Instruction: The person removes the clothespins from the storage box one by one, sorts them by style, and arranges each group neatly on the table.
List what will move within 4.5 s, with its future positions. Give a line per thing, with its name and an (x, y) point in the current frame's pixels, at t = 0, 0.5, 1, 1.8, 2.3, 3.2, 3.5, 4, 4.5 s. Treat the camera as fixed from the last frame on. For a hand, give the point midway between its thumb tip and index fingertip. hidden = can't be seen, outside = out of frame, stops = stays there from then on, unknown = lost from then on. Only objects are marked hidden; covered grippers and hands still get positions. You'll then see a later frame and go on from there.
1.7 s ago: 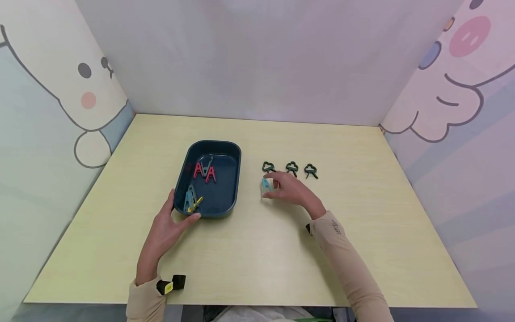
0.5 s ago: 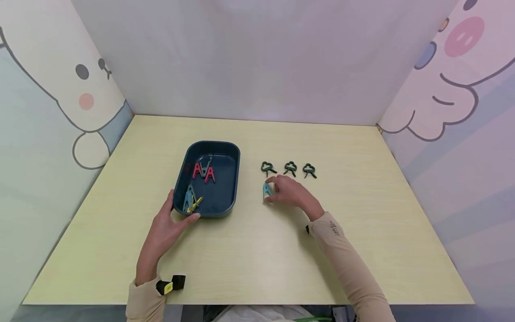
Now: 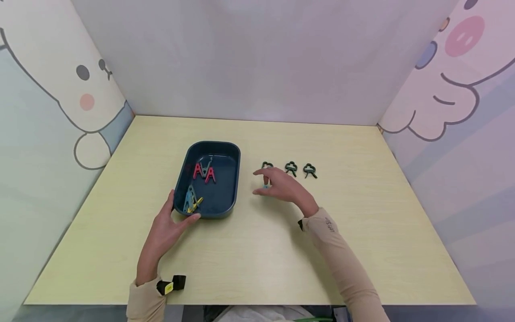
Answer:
light blue clothespin: (188, 199) (188, 199) (188, 199) (188, 199) (189, 200) (191, 196) (195, 191) (211, 182) (233, 179)
right hand: (253, 184) (227, 179) (202, 186) (187, 201) (187, 202) (189, 198) (194, 194) (210, 185) (233, 181)

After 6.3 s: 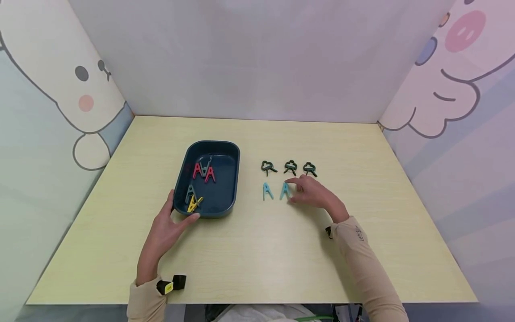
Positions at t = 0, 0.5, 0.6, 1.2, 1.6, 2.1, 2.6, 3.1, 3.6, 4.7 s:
right hand: (288, 193) (283, 186) (279, 185) (241, 179) (212, 183) (199, 184) (197, 183) (197, 185) (201, 178) (205, 179)

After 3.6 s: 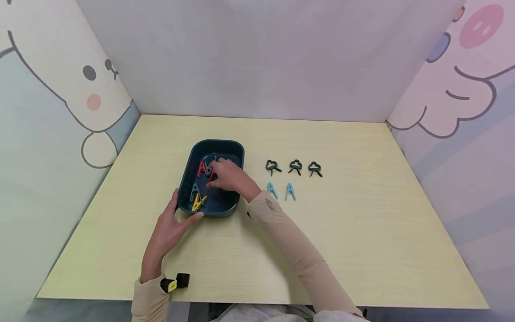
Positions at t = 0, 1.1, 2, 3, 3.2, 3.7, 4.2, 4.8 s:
red clothespin: (213, 174) (213, 173) (212, 173) (210, 172) (208, 173) (213, 170) (241, 169) (280, 178)
right hand: (205, 177) (210, 178) (209, 175) (206, 179) (203, 178) (208, 173) (235, 171) (277, 180)

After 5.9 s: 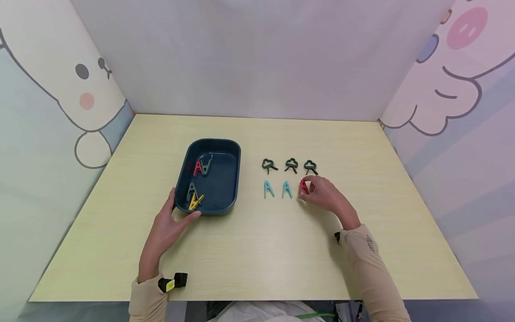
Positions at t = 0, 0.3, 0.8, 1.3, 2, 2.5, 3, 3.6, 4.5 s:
right hand: (303, 192) (302, 193) (298, 184) (264, 169) (210, 167) (196, 187) (194, 192) stops

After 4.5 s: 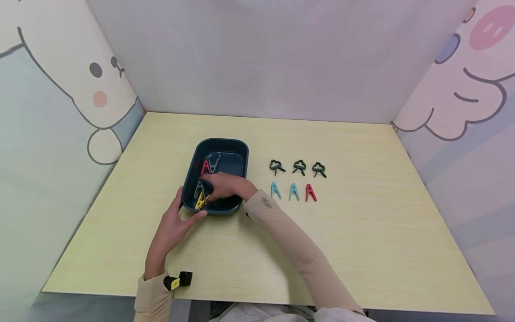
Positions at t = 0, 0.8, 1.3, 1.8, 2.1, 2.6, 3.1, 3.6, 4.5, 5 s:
gray-green clothespin: (200, 189) (212, 180) (236, 178) (257, 190) (268, 198) (272, 216) stops
right hand: (199, 192) (213, 184) (237, 183) (259, 194) (270, 206) (275, 222) (273, 216) (250, 191) (219, 169) (222, 175)

